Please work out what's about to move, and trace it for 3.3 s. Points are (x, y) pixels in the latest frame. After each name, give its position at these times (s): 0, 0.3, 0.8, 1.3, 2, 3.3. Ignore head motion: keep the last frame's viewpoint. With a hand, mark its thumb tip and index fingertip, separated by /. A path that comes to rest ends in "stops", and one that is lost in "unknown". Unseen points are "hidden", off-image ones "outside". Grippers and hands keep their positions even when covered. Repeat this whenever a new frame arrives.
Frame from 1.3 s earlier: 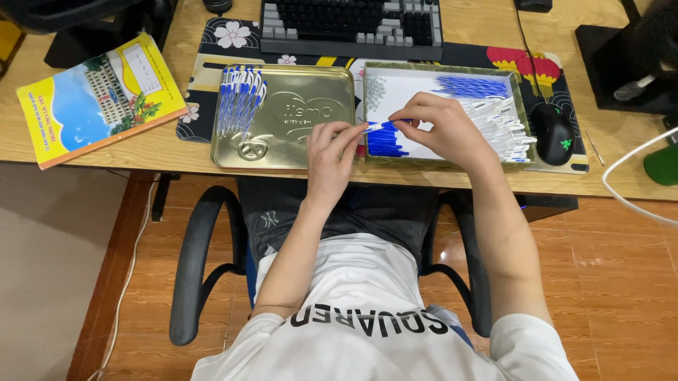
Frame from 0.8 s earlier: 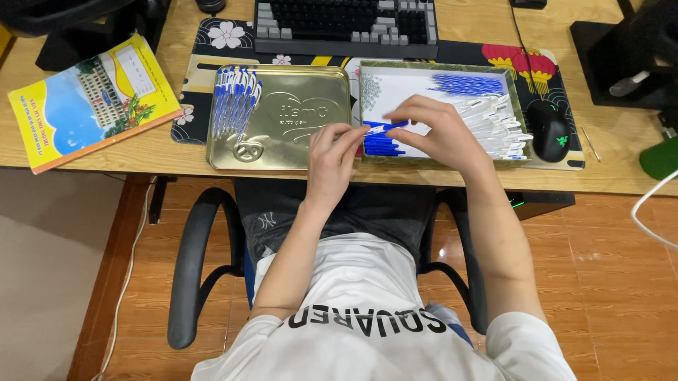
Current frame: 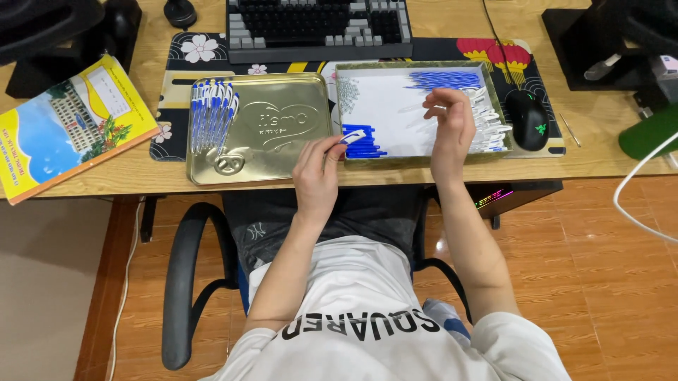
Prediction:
blue and white pen: (351, 138) (354, 141) (354, 146) (357, 146) (252, 99) (234, 108)
left hand: (343, 144)/(342, 135) (351, 147)/(336, 128) (356, 150)/(352, 142) (356, 151)/(347, 134) (258, 104)/(245, 109) (317, 97)/(327, 110)
right hand: (460, 107)/(434, 90) (427, 129)/(423, 79) (440, 131)/(456, 73) (407, 156)/(411, 84) (451, 112)/(446, 109) (347, 121)/(340, 111)

